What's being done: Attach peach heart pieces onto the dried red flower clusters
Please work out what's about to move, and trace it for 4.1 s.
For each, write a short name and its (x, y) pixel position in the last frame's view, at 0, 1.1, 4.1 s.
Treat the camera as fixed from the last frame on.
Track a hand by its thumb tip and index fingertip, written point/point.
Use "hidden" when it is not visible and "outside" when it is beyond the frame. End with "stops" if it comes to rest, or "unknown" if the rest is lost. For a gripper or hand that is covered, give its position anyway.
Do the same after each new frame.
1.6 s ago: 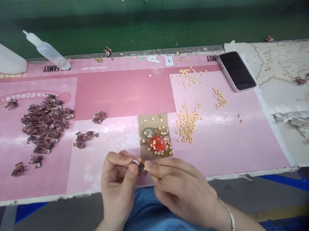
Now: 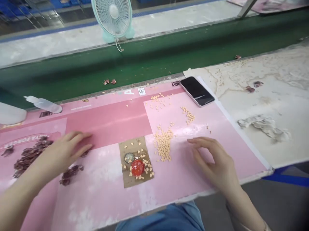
dark red flower cluster: (85, 152) (109, 194) hidden
dark red flower cluster: (7, 221) (7, 221) outside
left hand: (93, 142)/(92, 136) (109, 191)/(111, 192) outside
right hand: (194, 148)/(190, 146) (147, 175)/(144, 189) unknown

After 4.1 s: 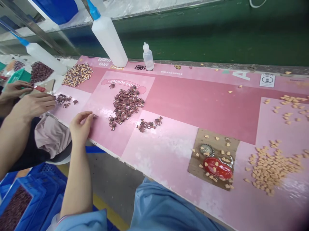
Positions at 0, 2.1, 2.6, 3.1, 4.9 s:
dark red flower cluster: hidden (202, 202) (195, 213) (194, 193) (202, 195)
dark red flower cluster: (94, 116) (139, 137) stops
peach heart piece: hidden hidden hidden (238, 194) (213, 195)
left hand: (94, 113)/(90, 111) (223, 208)/(230, 216) (223, 215)/(232, 226) (204, 193)/(213, 191) (211, 187)/(206, 184)

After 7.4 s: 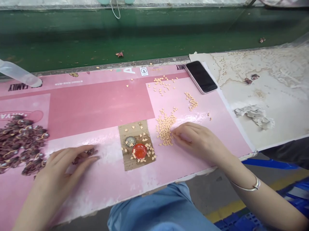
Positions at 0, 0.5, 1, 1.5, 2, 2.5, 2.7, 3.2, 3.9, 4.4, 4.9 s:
dark red flower cluster: (88, 153) (83, 169) (82, 182) (81, 184) (90, 181) (100, 179) (105, 177) (111, 184) (122, 188) (123, 178) (93, 71)
peach heart piece: hidden hidden hidden hidden hidden hidden (162, 145) (143, 157) (126, 186) (127, 177) hidden
left hand: (93, 157)/(93, 149) (79, 176)/(83, 166) (87, 187)/(79, 177) (85, 187)/(80, 179) unknown
right hand: (177, 132)/(175, 138) (179, 137)/(177, 140) (179, 137)/(180, 142) (181, 133)/(181, 136) (180, 132)/(177, 134) (179, 134)/(178, 141) (168, 145)/(170, 154) (150, 159)/(146, 172) (132, 181)/(138, 210) (145, 178)/(141, 190) (177, 136)/(174, 137)

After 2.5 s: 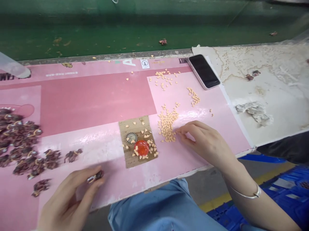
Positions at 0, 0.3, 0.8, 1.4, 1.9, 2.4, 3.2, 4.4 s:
dark red flower cluster: (102, 177) (108, 175) (115, 182) (127, 185) (128, 176) (91, 60) (103, 50) (103, 50)
dark red flower cluster: (72, 155) (72, 155) (72, 155) (72, 155) (72, 155) (72, 155) hidden (85, 165)
peach heart piece: hidden (167, 141) (147, 153) (131, 185) (132, 175) hidden hidden hidden
peach heart piece: hidden hidden hidden hidden hidden hidden (162, 138) (153, 136)
right hand: (183, 131)/(181, 137) (172, 141)/(175, 151) (154, 156)/(150, 169) (137, 179)/(145, 210) (151, 176)/(149, 189) (180, 132)/(177, 133) (168, 137)/(168, 147) (161, 136)/(162, 144)

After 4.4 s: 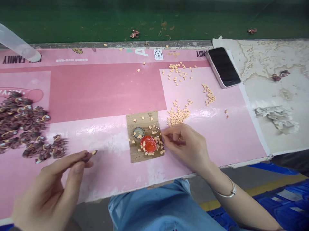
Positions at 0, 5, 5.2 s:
dark red flower cluster: (89, 156) (101, 160) (107, 159)
left hand: (81, 163)/(84, 152) (105, 163)/(104, 155) (109, 162)/(109, 155)

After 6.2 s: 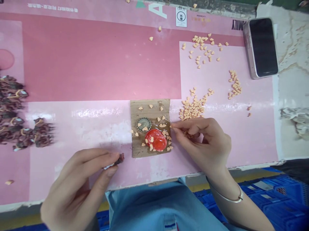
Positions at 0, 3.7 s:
dark red flower cluster: (115, 162) outside
left hand: (112, 159)/(118, 156) (169, 99)/(171, 103)
right hand: (175, 128)/(188, 139) (259, 180)/(271, 184)

